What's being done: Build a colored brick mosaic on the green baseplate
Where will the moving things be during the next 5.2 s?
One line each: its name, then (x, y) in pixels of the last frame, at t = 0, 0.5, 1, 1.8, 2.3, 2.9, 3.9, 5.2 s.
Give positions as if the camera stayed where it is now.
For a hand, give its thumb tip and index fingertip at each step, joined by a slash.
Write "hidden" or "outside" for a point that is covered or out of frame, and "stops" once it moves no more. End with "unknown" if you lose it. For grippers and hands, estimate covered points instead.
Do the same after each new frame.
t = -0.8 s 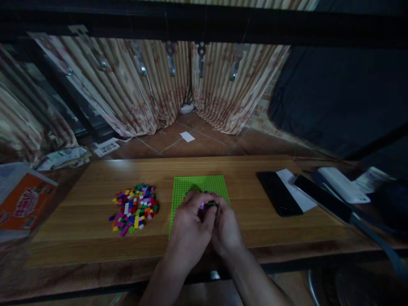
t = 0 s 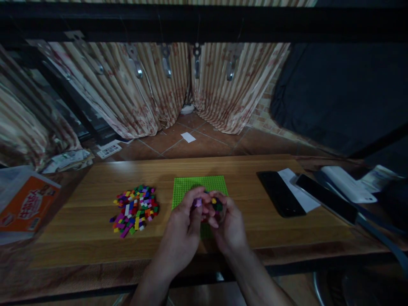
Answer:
small purple brick: (198, 202) (187, 202) (153, 204) hidden hidden hidden hidden hidden
left hand: (203, 206)/(208, 190) (190, 205)/(193, 186) (158, 203)/(165, 199) (139, 212)/(148, 209) (129, 209)/(137, 204) (115, 212)/(126, 206) (109, 212)/(121, 209) (143, 199)/(150, 205)
right hand: (218, 194)/(213, 195) (204, 195)/(205, 202) (212, 192)/(212, 194) (160, 201)/(154, 203) (170, 187)/(165, 184) (169, 191)/(163, 193) (147, 199)/(143, 200) (149, 200)/(149, 201)

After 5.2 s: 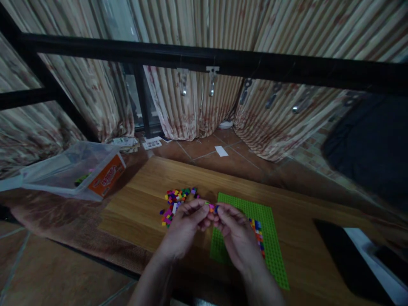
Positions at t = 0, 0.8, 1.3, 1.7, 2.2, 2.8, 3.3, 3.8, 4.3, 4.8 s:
blue brick: (217, 209) hidden hidden hidden (210, 223) stops
left hand: (212, 206)/(213, 213) (220, 210)/(220, 221) (185, 198)/(188, 201) (186, 201)/(192, 200) (180, 199)/(183, 198) (200, 195)/(199, 198) (192, 205)/(199, 206) (174, 199)/(181, 195) (175, 200)/(181, 200) (178, 201)/(183, 204)
right hand: (219, 209)/(215, 209) (220, 212)/(219, 215) (212, 200)/(208, 202) (207, 201)/(200, 203) (193, 193)/(190, 191) (196, 193)/(198, 193) (208, 208)/(205, 209) (202, 218)/(198, 217) (201, 220)/(199, 219) (197, 221)/(195, 217)

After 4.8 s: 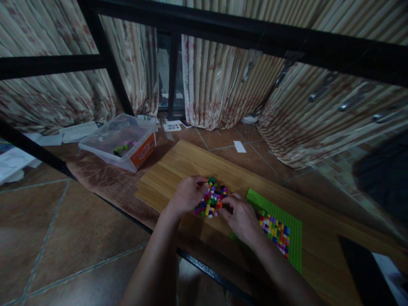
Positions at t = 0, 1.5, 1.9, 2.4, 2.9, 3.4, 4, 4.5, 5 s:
lavender brick: hidden hidden hidden hidden hidden (233, 202) (294, 214) (284, 211) (278, 219)
left hand: (209, 186)/(212, 189) (215, 198)/(217, 202) (209, 189)/(211, 195) (193, 177)/(195, 181) (188, 183)/(194, 181) (193, 181)/(199, 182) (267, 207)/(263, 196) (268, 211)/(267, 206) (268, 209)/(266, 205)
right hand: (221, 208)/(219, 204) (225, 206)/(219, 206) (225, 203)/(221, 204) (199, 215)/(195, 211) (209, 196)/(208, 191) (235, 206)/(232, 202) (294, 214)/(289, 212) (292, 214)/(282, 212) (283, 222)/(278, 217)

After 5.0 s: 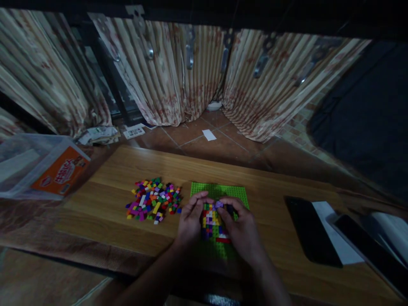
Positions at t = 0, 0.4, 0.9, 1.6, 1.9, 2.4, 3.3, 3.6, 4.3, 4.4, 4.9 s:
lavender brick: (219, 205) (210, 205) (212, 207) (210, 202) stops
small orange brick: hidden hidden hidden hidden hidden hidden (208, 201) (221, 198) (209, 205) (209, 205) hidden
left hand: (205, 199)/(208, 194) (201, 198)/(206, 192) (208, 199)/(209, 193) (206, 196)/(209, 192) (167, 186)/(171, 182) (152, 203)/(156, 199) (210, 209)/(208, 206) (204, 200)/(205, 198) (204, 202)/(211, 197) (205, 201)/(212, 198) (209, 203)/(211, 200)
right hand: (221, 208)/(218, 204) (210, 209)/(207, 203) (207, 210)/(206, 203) (208, 211)/(207, 204) (211, 207)/(211, 201) (215, 204)/(214, 199) (209, 211)/(203, 209) (223, 200)/(221, 198) (213, 207)/(207, 206) stops

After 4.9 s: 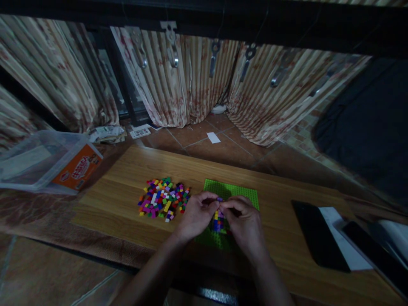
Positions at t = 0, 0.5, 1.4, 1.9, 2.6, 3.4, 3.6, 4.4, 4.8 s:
small yellow brick: hidden hidden hidden hidden (217, 203) (238, 208) (246, 203) (225, 203) (225, 204)
small white brick: hidden hidden hidden hidden hidden (223, 206) (215, 199) hidden hidden
left hand: (219, 203)/(221, 201) (219, 204)/(222, 201) (154, 190)/(159, 183) (156, 190)/(161, 188) (214, 204)/(215, 200) (222, 205)/(221, 202) (216, 199)/(215, 195) (217, 204)/(219, 199) (216, 204)/(221, 202)
right hand: (223, 205)/(220, 208) (223, 208)/(222, 208) (225, 208)/(224, 207) (224, 207)/(223, 208) (225, 206)/(222, 201) (242, 207)/(236, 202) (245, 205)/(242, 199) (226, 201)/(223, 197) (224, 202)/(221, 198)

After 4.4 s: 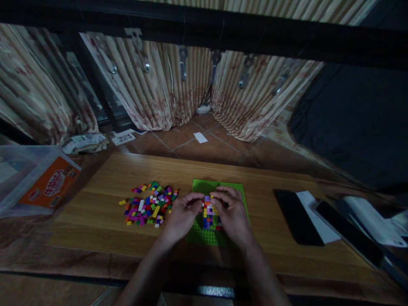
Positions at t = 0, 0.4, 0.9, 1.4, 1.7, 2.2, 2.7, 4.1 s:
small red brick: hidden hidden hidden (200, 200) (204, 204) (218, 200) (219, 201) hidden
right hand: (212, 199)/(210, 196) (211, 201)/(209, 197) (210, 201)/(207, 199) (216, 200)/(210, 195) (207, 208)/(202, 205) (220, 203)/(218, 200) (223, 202)/(216, 199) (215, 205)/(215, 200)

